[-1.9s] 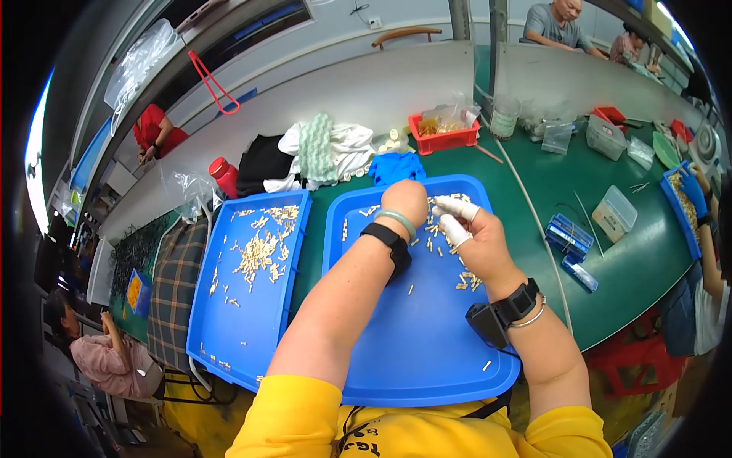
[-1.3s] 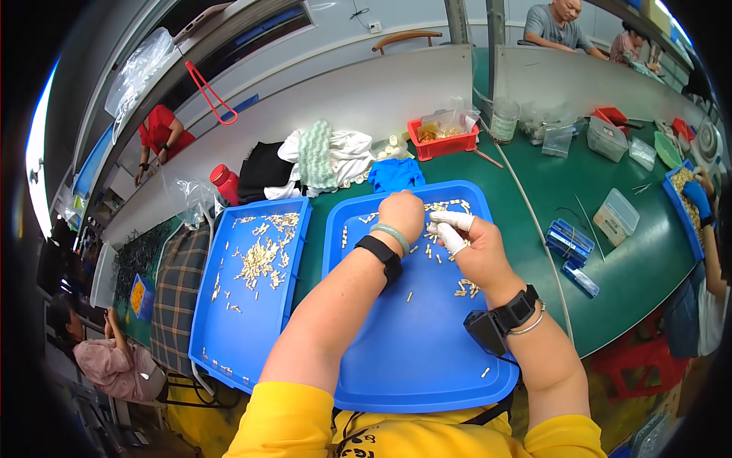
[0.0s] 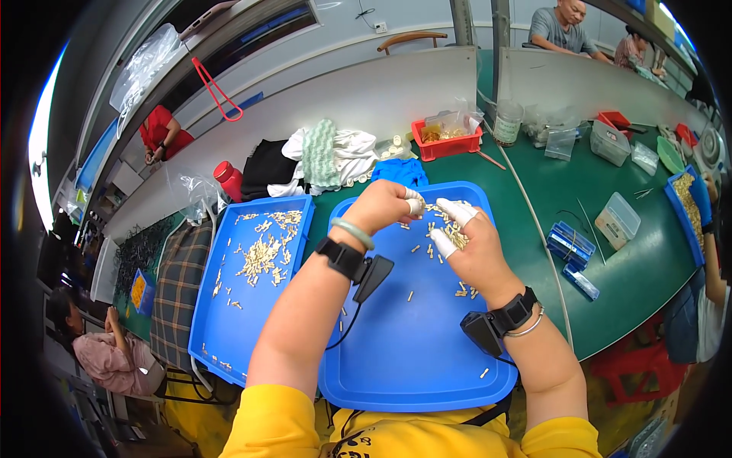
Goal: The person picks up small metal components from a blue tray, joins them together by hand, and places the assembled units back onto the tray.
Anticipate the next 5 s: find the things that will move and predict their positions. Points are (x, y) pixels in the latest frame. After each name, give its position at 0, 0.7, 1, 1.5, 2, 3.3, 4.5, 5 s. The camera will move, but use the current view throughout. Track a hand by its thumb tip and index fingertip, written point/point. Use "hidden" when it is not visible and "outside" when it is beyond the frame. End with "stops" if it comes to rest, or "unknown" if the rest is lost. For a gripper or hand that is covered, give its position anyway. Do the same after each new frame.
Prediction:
bunch of small brass components: hidden (418, 255) (419, 263) (421, 265) (419, 267) (412, 269) (395, 262) (278, 242)
right hand: (438, 233)/(438, 206) (420, 263)/(413, 241) (419, 270)/(410, 248) (422, 270)/(411, 229) (418, 274)/(410, 235) (417, 284)/(404, 257) (424, 260)/(420, 216) (428, 254)/(421, 216)

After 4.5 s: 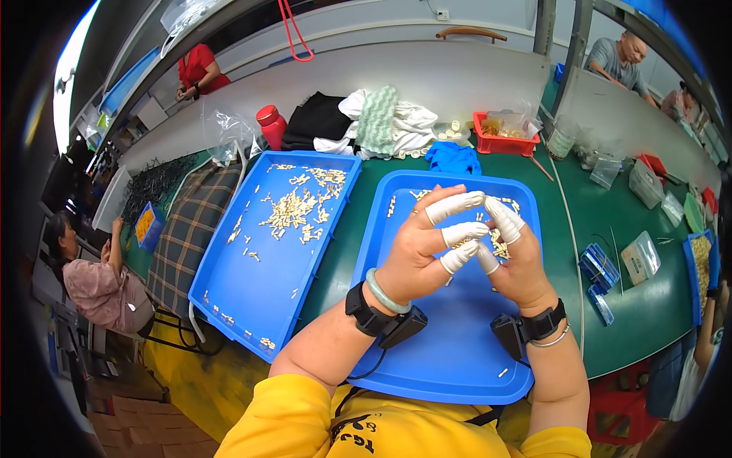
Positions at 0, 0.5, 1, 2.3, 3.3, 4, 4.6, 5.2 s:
bunch of small brass components: (461, 243) (350, 193) (307, 200) hidden hidden hidden hidden hidden
bunch of small brass components: hidden hidden hidden hidden hidden (491, 218) (473, 238) (476, 252)
left hand: (472, 248)/(484, 232) (345, 185)/(355, 164) (288, 192)/(291, 168) (488, 237)/(502, 233) (514, 237)/(514, 239) (494, 217)/(494, 223) (465, 235)/(476, 241) (467, 240)/(481, 250)
right hand: (478, 248)/(488, 204) (481, 244)/(488, 205) (483, 245)/(488, 206) (515, 212)/(521, 186) (516, 208)/(514, 189) (502, 214)/(501, 192) (479, 244)/(472, 223) (467, 261)/(468, 234)

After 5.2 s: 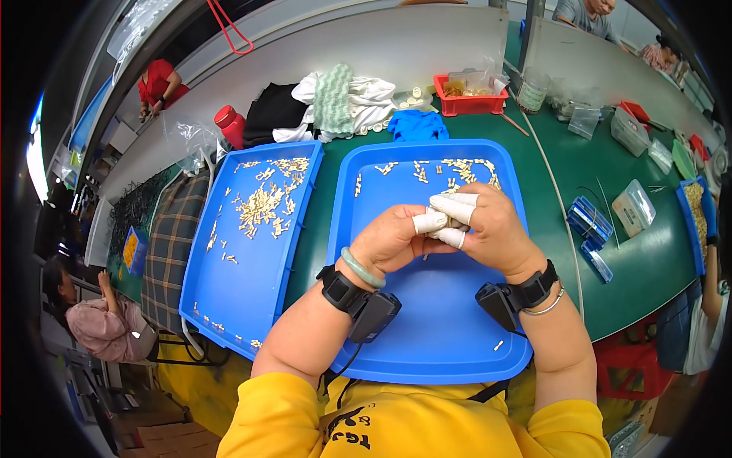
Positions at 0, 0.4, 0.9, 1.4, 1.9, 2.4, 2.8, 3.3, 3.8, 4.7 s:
bunch of small brass components: (448, 221) (448, 222) (439, 222) (447, 233) (437, 223) (431, 207) (344, 164) (245, 212) (244, 212) hidden
left hand: (436, 209)/(455, 218) (437, 216)/(456, 221) (444, 232)/(456, 218) (450, 244)/(464, 227) (449, 231)/(456, 211) (440, 218)/(450, 200) (337, 161)/(350, 150) (228, 216)/(226, 195) (219, 215)/(217, 194) (463, 222)/(465, 203)
right hand: (440, 232)/(436, 203) (440, 232)/(435, 207) (445, 226)/(439, 180) (446, 225)/(440, 177) (446, 222)/(441, 176) (444, 220)/(441, 174) (449, 220)/(442, 175) (453, 214)/(444, 173) (460, 214)/(449, 171) (497, 160)/(492, 137)

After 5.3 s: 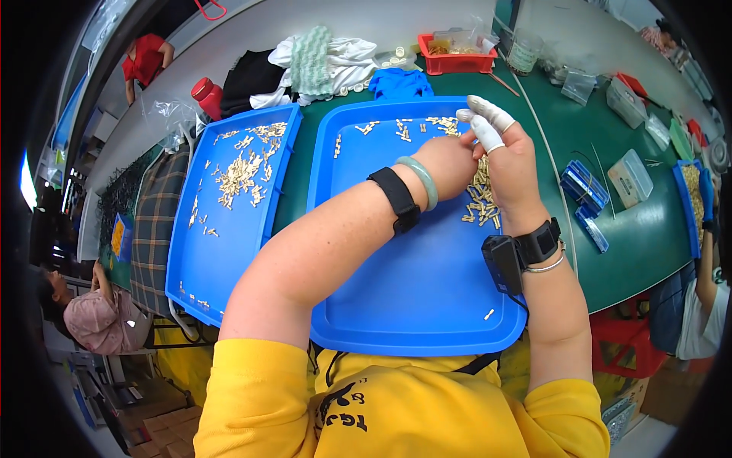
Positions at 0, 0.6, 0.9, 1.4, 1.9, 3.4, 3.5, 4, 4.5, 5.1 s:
bunch of small brass components: hidden hidden hidden (433, 158) (426, 173) (429, 184) (425, 182) (396, 157) (211, 157) hidden
left hand: (457, 174)/(460, 171) (473, 155)/(475, 157) (461, 145)/(462, 146) (427, 154)/(435, 160) (414, 169)/(426, 176) (430, 188)/(443, 167) (428, 186)/(442, 165) (405, 169)/(421, 145) (200, 158)/(195, 132) (196, 165)/(205, 143)
right hand: (476, 120)/(468, 98) (478, 122)/(470, 101) (480, 119)/(473, 101) (438, 156)/(430, 139) (433, 176)/(422, 157) (435, 184)/(423, 134) (435, 183)/(424, 133) (432, 178)/(422, 131) (442, 177)/(431, 131) (452, 167)/(443, 123)

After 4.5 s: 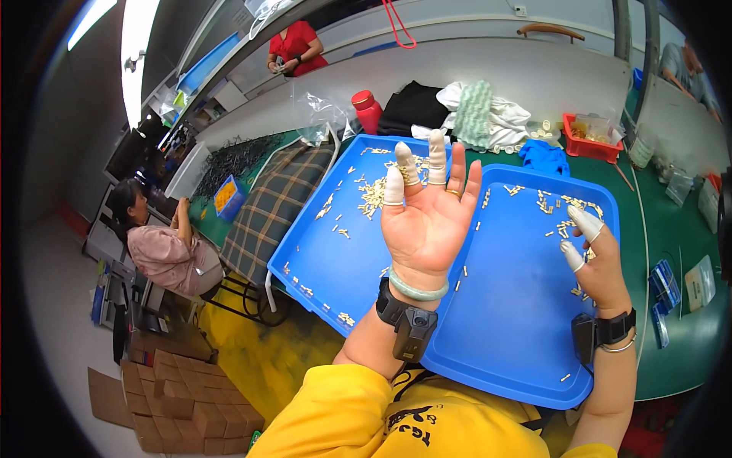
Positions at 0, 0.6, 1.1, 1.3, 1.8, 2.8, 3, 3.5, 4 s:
bunch of small brass components: hidden hidden hidden hidden hidden (583, 222) (568, 225) (560, 245) (564, 247)
left hand: (393, 169)/(398, 145) (362, 170)/(374, 153) (583, 256)/(594, 239) (577, 260)/(590, 252) (581, 261)/(585, 257) (581, 227)/(580, 231) (563, 217)/(569, 227) (556, 245)/(561, 258) (556, 247)/(565, 260)
right hand: (567, 251)/(571, 211) (577, 245)/(581, 207) (622, 208)/(626, 184) (621, 209)/(624, 185) (617, 210)/(620, 185) (602, 212)/(602, 193) (571, 231)/(569, 208) (563, 254)/(559, 231) (567, 251)/(562, 231)

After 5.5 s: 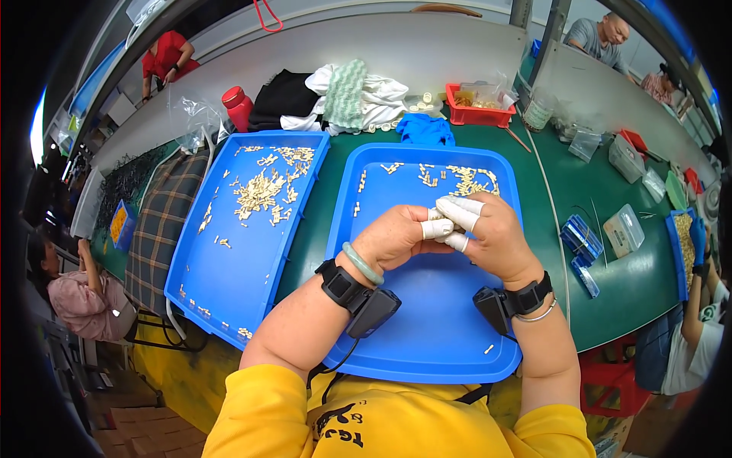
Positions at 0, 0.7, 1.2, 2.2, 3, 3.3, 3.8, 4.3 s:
bunch of small brass components: (453, 226) (443, 226) (442, 222) (440, 223) (255, 187) (239, 196) (246, 190) hidden
left hand: (447, 221)/(458, 222) (450, 241)/(460, 236) (452, 233)/(462, 216) (449, 230)/(458, 211) (238, 193)/(242, 172) (222, 206)/(225, 182) (216, 192)/(219, 168) (360, 123)/(376, 115)
right hand: (446, 234)/(441, 205) (446, 243)/(438, 214) (444, 235)/(462, 173) (449, 227)/(461, 170) (460, 222)/(466, 167) (459, 223)/(465, 168) (462, 223)/(466, 168) (498, 179)/(509, 141)

